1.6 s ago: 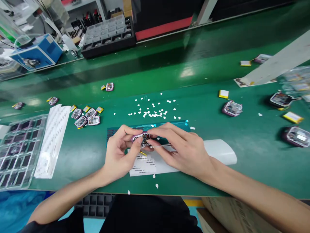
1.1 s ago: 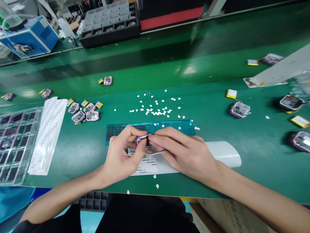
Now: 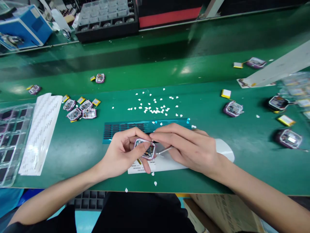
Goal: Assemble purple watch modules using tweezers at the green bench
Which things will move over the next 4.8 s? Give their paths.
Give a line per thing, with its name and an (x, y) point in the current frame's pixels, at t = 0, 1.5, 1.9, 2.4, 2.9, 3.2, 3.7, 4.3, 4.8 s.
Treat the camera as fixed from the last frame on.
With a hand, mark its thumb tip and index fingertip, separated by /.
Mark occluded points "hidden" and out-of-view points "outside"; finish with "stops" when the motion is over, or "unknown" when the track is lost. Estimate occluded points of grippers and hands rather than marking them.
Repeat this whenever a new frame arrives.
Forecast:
metal tweezers: (165, 150) (157, 166) (155, 161) (166, 145) (177, 129) (167, 137) (163, 136) (165, 129) (180, 123)
purple watch module with battery: (145, 149) (142, 145) (142, 146) (145, 148) (147, 139) (147, 140) (146, 140) (145, 140) (149, 145)
left hand: (157, 143)/(151, 144) (148, 145)/(145, 143) (146, 143)/(146, 144) (149, 148)/(147, 147) (149, 138)/(148, 135) (149, 139)/(148, 136) (148, 139)/(147, 136) (148, 139)/(142, 136) (153, 152)/(154, 138)
right hand: (163, 135)/(150, 138) (162, 149)/(148, 133) (164, 147)/(148, 139) (147, 144)/(150, 144) (161, 128)/(168, 149) (153, 142)/(155, 150) (151, 141)/(154, 152) (154, 132)/(158, 144) (160, 127)/(158, 137)

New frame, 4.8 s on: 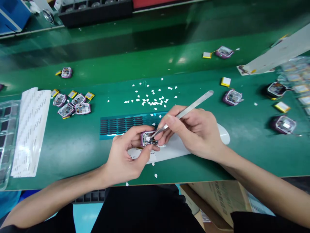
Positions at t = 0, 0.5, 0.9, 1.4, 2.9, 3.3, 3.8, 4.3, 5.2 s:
metal tweezers: (183, 113) (179, 114) (208, 128) (172, 115) (186, 148) (171, 160) (165, 174) (168, 166) hidden
purple watch module with battery: (149, 139) (149, 140) (148, 138) (150, 160) (115, 107) (125, 121) (127, 127) (128, 123) (86, 58)
white sticker backing sheet: (177, 146) (177, 146) (177, 146) (177, 146) (177, 146) (175, 132) (177, 131) (172, 133) (172, 133)
left hand: (154, 146)/(154, 131) (154, 147)/(155, 132) (145, 140)/(151, 130) (143, 159)/(155, 159) (118, 105)/(122, 109) (133, 122)/(118, 128) (135, 125)/(122, 134) (136, 124)/(127, 122) (109, 97)/(106, 95)
right hand: (161, 119)/(159, 130) (160, 119)/(159, 129) (180, 129)/(166, 134) (157, 116)/(157, 126) (163, 134)/(147, 129) (156, 148)/(140, 146) (147, 156)/(136, 152) (149, 150)/(141, 144) (265, 183)/(281, 169)

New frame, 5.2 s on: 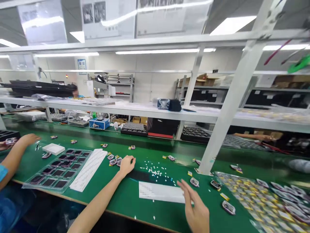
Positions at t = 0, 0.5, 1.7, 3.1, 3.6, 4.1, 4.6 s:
metal tweezers: hidden hidden (189, 209) (156, 170) (155, 171) (160, 167) (157, 173)
purple watch module with battery: (171, 158) (171, 158) (155, 156) (144, 168) stops
left hand: (137, 161)/(135, 160) (140, 160)/(139, 167) (155, 154)/(153, 155) (145, 170)/(147, 169) stops

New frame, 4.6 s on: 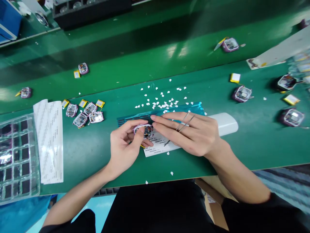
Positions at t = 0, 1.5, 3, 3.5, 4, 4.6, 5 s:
metal tweezers: (179, 129) (240, 141) (226, 135) (205, 142) (201, 142) (222, 130) (190, 123)
purple watch module with battery: (144, 131) (152, 137) (157, 143) (162, 146) (162, 148) (164, 144) (165, 141)
left hand: (148, 126)/(149, 123) (156, 136)/(158, 137) (158, 143)/(165, 139) (166, 155)/(172, 137) (166, 155)/(172, 139) (162, 146)/(170, 140) (160, 140)/(168, 140)
right hand: (164, 130)/(151, 131) (285, 162)/(184, 116) (202, 130)/(190, 137) (182, 138)/(177, 146) (179, 139)/(174, 146) (195, 127)/(183, 130) (180, 122)/(172, 127)

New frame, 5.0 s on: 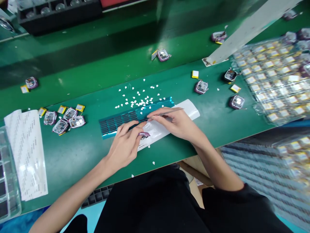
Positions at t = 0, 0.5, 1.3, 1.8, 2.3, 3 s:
metal tweezers: (160, 116) (158, 117) (169, 102) (148, 144) (141, 149) (146, 144)
purple watch module with battery: (144, 135) (144, 136) (108, 121) (107, 113) (108, 117) (111, 119)
left hand: (139, 135)/(146, 134) (138, 136)/(146, 134) (113, 127)/(119, 125) (108, 113)/(110, 120) (111, 116)/(107, 124) (115, 118)/(110, 115)
right hand: (152, 116)/(147, 122) (148, 118)/(141, 120) (142, 96)/(130, 94) (129, 131)/(119, 130) (125, 134)/(118, 132) (127, 132)/(118, 130)

